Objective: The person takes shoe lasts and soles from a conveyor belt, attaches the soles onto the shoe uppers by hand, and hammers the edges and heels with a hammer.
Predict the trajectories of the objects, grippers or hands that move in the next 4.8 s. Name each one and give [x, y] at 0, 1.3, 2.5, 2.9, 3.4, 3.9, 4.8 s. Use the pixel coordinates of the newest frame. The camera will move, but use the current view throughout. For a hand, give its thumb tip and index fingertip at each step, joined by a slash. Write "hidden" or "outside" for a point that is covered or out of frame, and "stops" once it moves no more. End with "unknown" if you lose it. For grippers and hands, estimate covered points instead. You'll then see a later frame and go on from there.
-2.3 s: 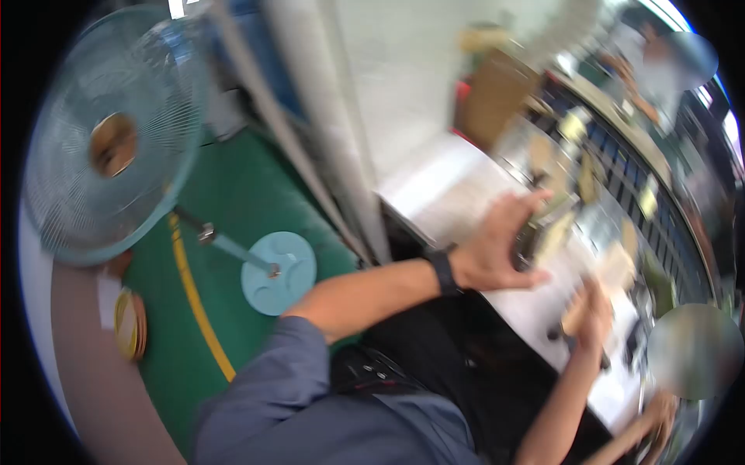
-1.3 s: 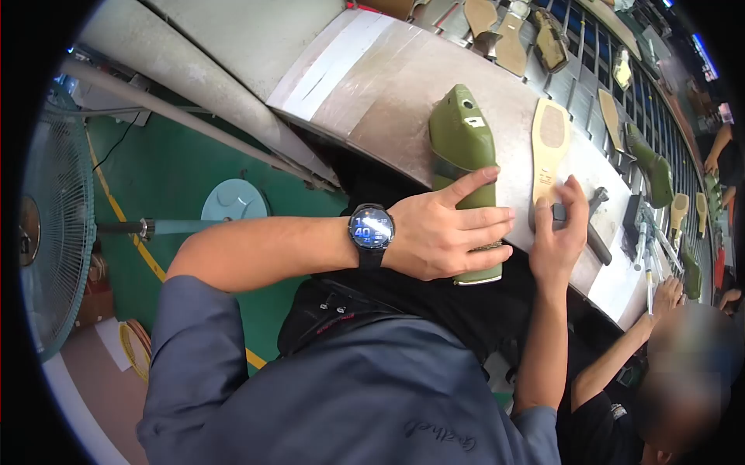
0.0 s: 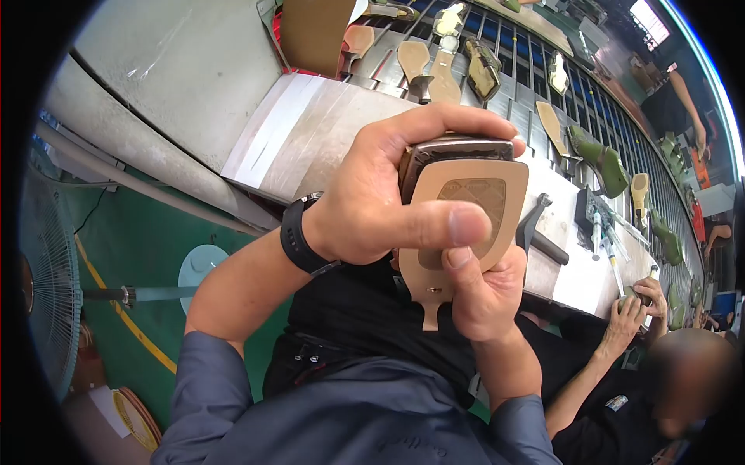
green shoe last with silver sandal upper: [412, 169] [457, 176] [469, 189] [467, 192] [426, 170] [404, 186] [405, 186]
tan sole with silver heel: [460, 232] [502, 209] [522, 191] [520, 182] [437, 231] [372, 225] [388, 233]
left hand: [492, 230]/[498, 121] [514, 194]/[529, 130] [517, 119]/[528, 103] [506, 159]/[527, 107] [408, 194]/[417, 163] [362, 162]/[356, 147] [348, 215]/[356, 201]
right hand: [450, 245]/[427, 239] [507, 223]/[467, 204] [539, 171]/[494, 174] [519, 180]/[488, 184] [436, 252]/[446, 268] [385, 252]/[406, 253] [405, 243]/[405, 228]

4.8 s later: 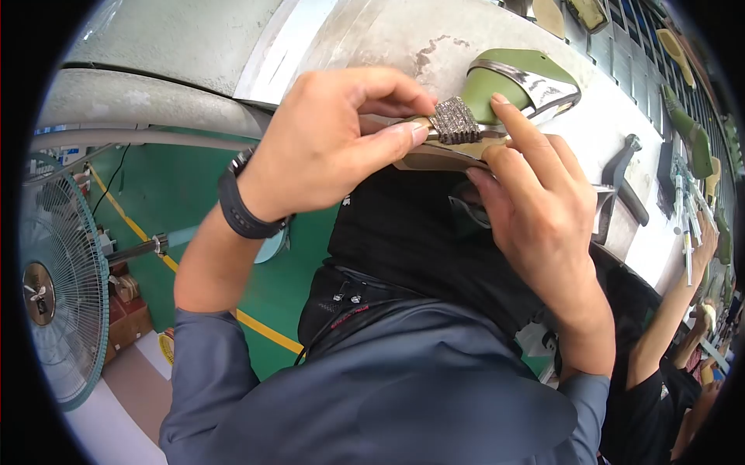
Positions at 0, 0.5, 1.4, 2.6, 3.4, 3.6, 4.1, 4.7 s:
green shoe last with silver sandal upper: [498, 95] [499, 94] [492, 89] [484, 89] [475, 95] [478, 96] [474, 91] [478, 85]
tan sole with silver heel: [471, 160] [459, 160] [456, 169] [453, 169] [452, 164] [451, 164] [467, 164] [468, 158]
left hand: [414, 131]/[424, 112] [411, 123]/[420, 119] [422, 138]/[435, 131] [427, 141]/[426, 111] [434, 138]/[424, 120] [433, 138]/[433, 124] [440, 142]/[432, 121] [428, 159]/[428, 132]
right hand: [492, 174]/[497, 156] [479, 175]/[478, 155] [486, 175]/[488, 162] [482, 179]/[485, 158] [478, 159]/[487, 149] [475, 158]/[488, 149] [467, 158]/[488, 152] [486, 158]/[496, 142]

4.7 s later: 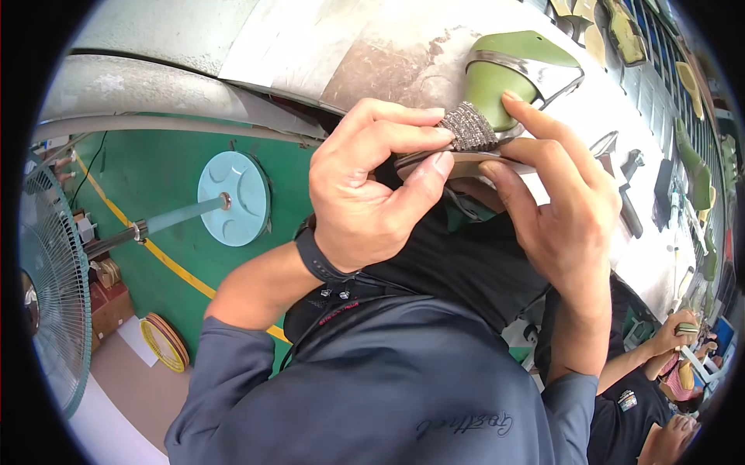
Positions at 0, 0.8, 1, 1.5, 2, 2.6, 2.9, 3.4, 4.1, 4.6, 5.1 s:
green shoe last with silver sandal upper: [503, 88] [541, 90] [507, 100] [546, 155] [563, 152] [564, 123] [564, 117] [557, 125] [566, 127] [561, 94] [547, 109]
tan sole with silver heel: [483, 166] [520, 154] [535, 166] [577, 192] [584, 175] [597, 155] [587, 154] [589, 153] [595, 156] [571, 123] [545, 152]
left hand: [438, 163]/[442, 134] [497, 120]/[501, 85] [589, 99]/[575, 35] [612, 38]/[602, 98] [623, 28]/[602, 102] [617, 35]/[617, 58] [630, 48]/[609, 64] [627, 54]/[613, 59] [637, 55]/[622, 69] [514, 133]/[534, 57] [526, 173]/[552, 119]
right hand: [501, 168]/[515, 153] [575, 181]/[598, 157] [629, 188]/[639, 164] [594, 169]/[632, 148] [588, 149]/[624, 123] [625, 89]/[641, 60] [672, 49]/[650, 28] [668, 63]/[634, 40] [596, 88]/[594, 74] [566, 148]/[588, 92] [548, 163]/[569, 106]

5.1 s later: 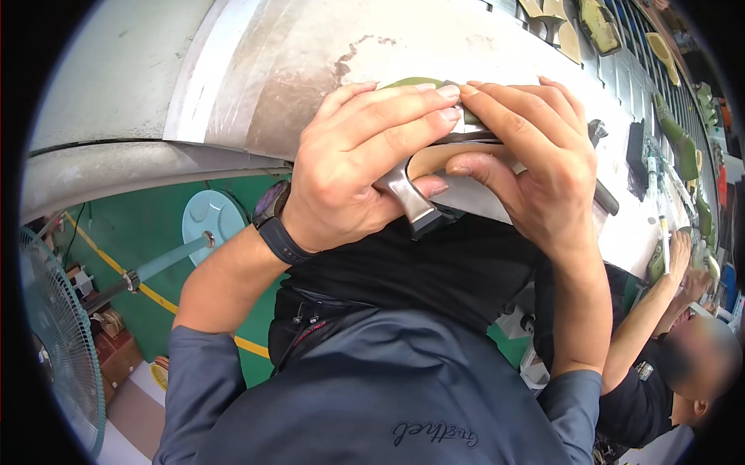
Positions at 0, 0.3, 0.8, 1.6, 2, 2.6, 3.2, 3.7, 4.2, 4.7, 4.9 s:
green shoe last with silver sandal upper: [448, 105] [449, 98] [442, 105] [515, 102] [527, 93] [537, 69] [540, 86] [539, 79] [516, 84] [505, 76] [504, 72]
tan sole with silver heel: [454, 153] [443, 156] [442, 159] [523, 123] [536, 113] [545, 89] [548, 99] [543, 87] [523, 108] [509, 102] [503, 98]
black cobbler's hammer: [602, 180] [602, 180] [619, 189] [643, 203] [613, 157] [615, 124] [621, 125] [634, 39] [611, 120] [574, 125] [547, 146]
left hand: [439, 181]/[451, 115] [439, 175]/[448, 119] [438, 172]/[443, 117] [548, 83]/[541, 30] [561, 60]/[545, 52] [545, 54]/[532, 40] [537, 125]/[570, 32] [518, 115]/[555, 22] [499, 138]/[533, 29] [478, 140]/[514, 32] [474, 136]/[513, 30]
right hand: [463, 163]/[473, 94] [466, 157]/[470, 95] [469, 160]/[472, 96] [599, 172]/[600, 145] [597, 125]/[573, 109] [589, 129]/[581, 102] [594, 121]/[582, 98] [602, 40]/[585, 32] [591, 124]/[582, 102] [541, 145]/[561, 113] [506, 158]/[531, 117]

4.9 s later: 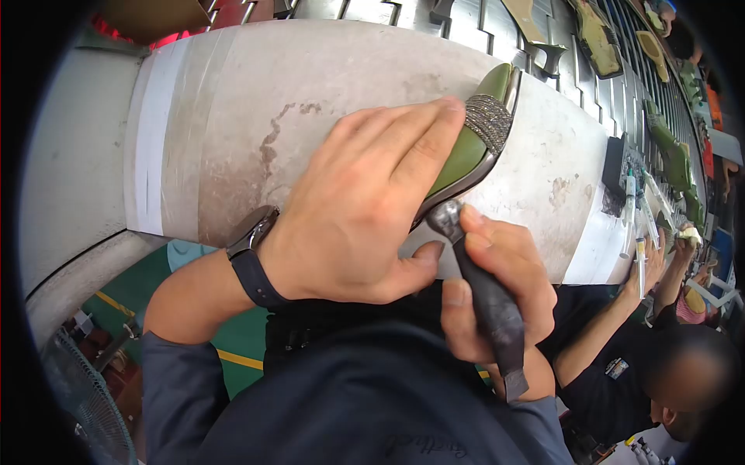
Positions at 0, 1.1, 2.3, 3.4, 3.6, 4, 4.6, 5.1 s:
green shoe last with silver sandal upper: [452, 163] [419, 163] [606, 325] [350, 234] [352, 222] [349, 197] [350, 199] [356, 189]
tan sole with silver heel: [448, 200] [426, 202] [631, 321] [413, 254] [417, 244] [409, 209] [410, 216] [412, 199]
black cobbler's hammer: [483, 291] [457, 294] [585, 215] [472, 341] [477, 326] [476, 314] [439, 394] [496, 284]
left hand: [418, 235]/[465, 105] [381, 245]/[406, 112] [586, 359]/[722, 225] [402, 300]/[388, 288] [411, 302]/[396, 287] [392, 287]/[394, 289] [404, 291]/[388, 281] [393, 289]/[392, 286]
right hand: [447, 273]/[476, 235] [420, 290]/[430, 244] [565, 182]/[553, 164] [454, 338]/[451, 306] [471, 329]/[462, 286] [469, 327]/[467, 286] [411, 379]/[408, 358] [476, 295]/[466, 252]

